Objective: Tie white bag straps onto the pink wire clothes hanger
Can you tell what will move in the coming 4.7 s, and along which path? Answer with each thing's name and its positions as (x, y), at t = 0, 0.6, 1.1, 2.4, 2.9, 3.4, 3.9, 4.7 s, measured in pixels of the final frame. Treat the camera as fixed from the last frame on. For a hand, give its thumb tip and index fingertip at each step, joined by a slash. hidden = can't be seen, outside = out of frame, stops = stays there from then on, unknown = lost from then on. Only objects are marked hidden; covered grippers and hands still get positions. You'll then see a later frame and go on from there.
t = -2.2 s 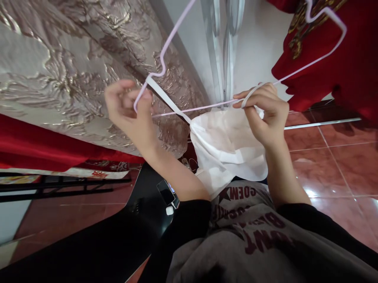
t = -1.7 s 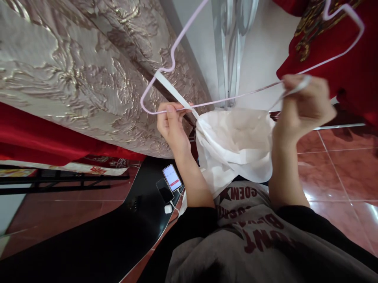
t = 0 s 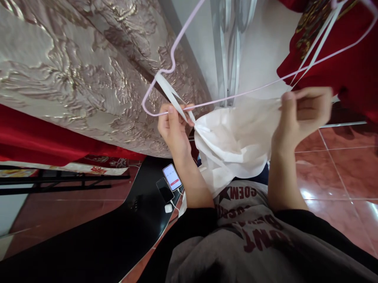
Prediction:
pink wire clothes hanger: (239, 94) (241, 90) (241, 90) (231, 76) (228, 94) (224, 95) (232, 100) (238, 101)
white fabric bag with straps: (233, 143) (233, 142) (233, 140) (241, 147) (243, 144) (244, 144) (232, 147) (230, 144)
left hand: (168, 103)/(182, 113) (176, 106)/(183, 108) (175, 108)/(176, 121) (185, 77)/(191, 76) (180, 77)/(187, 78) (191, 84)/(198, 93) (164, 121)/(176, 118) (155, 64)/(170, 76)
right hand: (281, 93)/(285, 103) (265, 105)/(276, 99) (288, 88)/(286, 89) (301, 101)/(299, 91) (342, 88)/(330, 55) (305, 93)/(311, 84) (250, 100)/(251, 97) (250, 104)/(254, 97)

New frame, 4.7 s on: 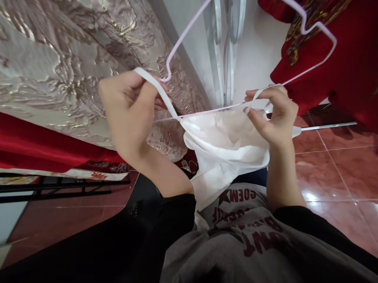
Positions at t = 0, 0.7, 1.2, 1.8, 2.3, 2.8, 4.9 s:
pink wire clothes hanger: (232, 106) (222, 104) (223, 106) (224, 104) (225, 106) (225, 107) (233, 103)
white fabric bag with straps: (226, 147) (230, 149) (241, 145) (229, 149) (226, 151) (223, 148) (234, 147)
left hand: (153, 75)/(167, 85) (154, 105)/(180, 110) (157, 106)/(181, 115) (165, 106)/(187, 112) (157, 120)/(181, 108) (146, 119)/(145, 110) (164, 107)/(175, 114)
right hand: (243, 108)/(247, 102) (237, 114)/(239, 106) (324, 71)/(335, 50) (239, 111)/(237, 97) (234, 113)/(226, 107) (233, 115)/(224, 108) unknown

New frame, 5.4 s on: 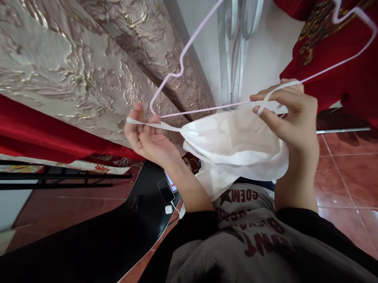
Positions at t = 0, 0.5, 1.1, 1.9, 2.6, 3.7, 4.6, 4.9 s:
pink wire clothes hanger: (243, 102) (248, 104) (235, 106) (239, 105) (240, 103) (239, 102) (244, 104) (244, 104)
white fabric bag with straps: (236, 147) (241, 151) (244, 149) (244, 148) (239, 148) (238, 145) (242, 140) (246, 138)
left hand: (151, 126)/(137, 113) (168, 79)/(178, 82) (172, 102)/(184, 107) (177, 101)/(186, 109) (133, 116)/(167, 98) (175, 97)/(184, 108) (173, 98)/(183, 108) (173, 99)/(182, 108)
right hand: (254, 109)/(251, 105) (253, 112)/(253, 109) (328, 88)/(329, 84) unknown

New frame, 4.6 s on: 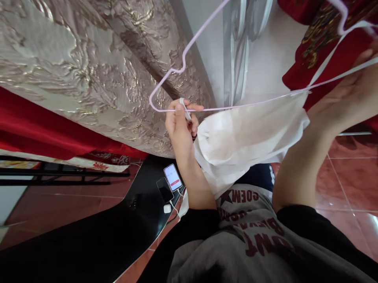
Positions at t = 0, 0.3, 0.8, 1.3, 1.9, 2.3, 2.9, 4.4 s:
pink wire clothes hanger: (248, 104) (248, 104) (239, 103) (244, 103) (241, 102) (245, 103) (248, 105) (239, 96)
white fabric bag with straps: (245, 140) (248, 138) (239, 148) (237, 148) (239, 150) (251, 146) (246, 149) (239, 144)
left hand: (176, 96)/(186, 106) (177, 97)/(186, 107) (180, 100)/(188, 109) (151, 91)/(158, 82) (165, 101)/(182, 107) (165, 100)/(182, 110) (166, 97)/(184, 110) (180, 98)/(191, 103)

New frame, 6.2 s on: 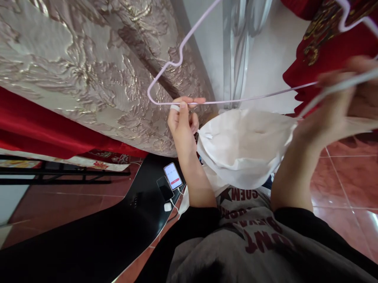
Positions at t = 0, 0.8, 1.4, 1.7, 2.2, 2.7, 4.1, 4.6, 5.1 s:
white fabric bag with straps: (245, 147) (236, 148) (237, 150) (236, 148) (252, 143) (243, 146) (233, 144) (244, 147) (246, 147)
left hand: (184, 96)/(190, 106) (168, 104)/(157, 88) (169, 58)/(177, 76) (157, 103)/(167, 109) (154, 100)/(165, 109) (157, 100)/(169, 109) (181, 98)/(194, 108) (177, 95)/(191, 108) (188, 96)/(196, 101)
right hand: (345, 99)/(346, 70) (249, 108)/(250, 104) (242, 114)/(243, 106) (249, 110)/(249, 99) (328, 52)/(325, 40) unknown

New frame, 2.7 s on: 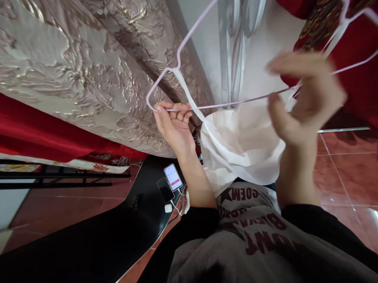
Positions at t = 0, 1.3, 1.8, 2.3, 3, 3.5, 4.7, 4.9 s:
pink wire clothes hanger: (245, 101) (236, 100) (238, 102) (246, 101) (238, 102) (236, 103) (238, 103) (238, 98)
white fabric bag with straps: (242, 145) (231, 143) (242, 146) (245, 146) (232, 146) (235, 149) (242, 145) (243, 144)
left hand: (155, 101)/(167, 110) (178, 99)/(192, 109) (174, 96)/(189, 108) (186, 96)/(194, 101) (154, 98)/(147, 85) (150, 74)/(153, 82) (170, 98)/(183, 109) (174, 98)/(187, 106)

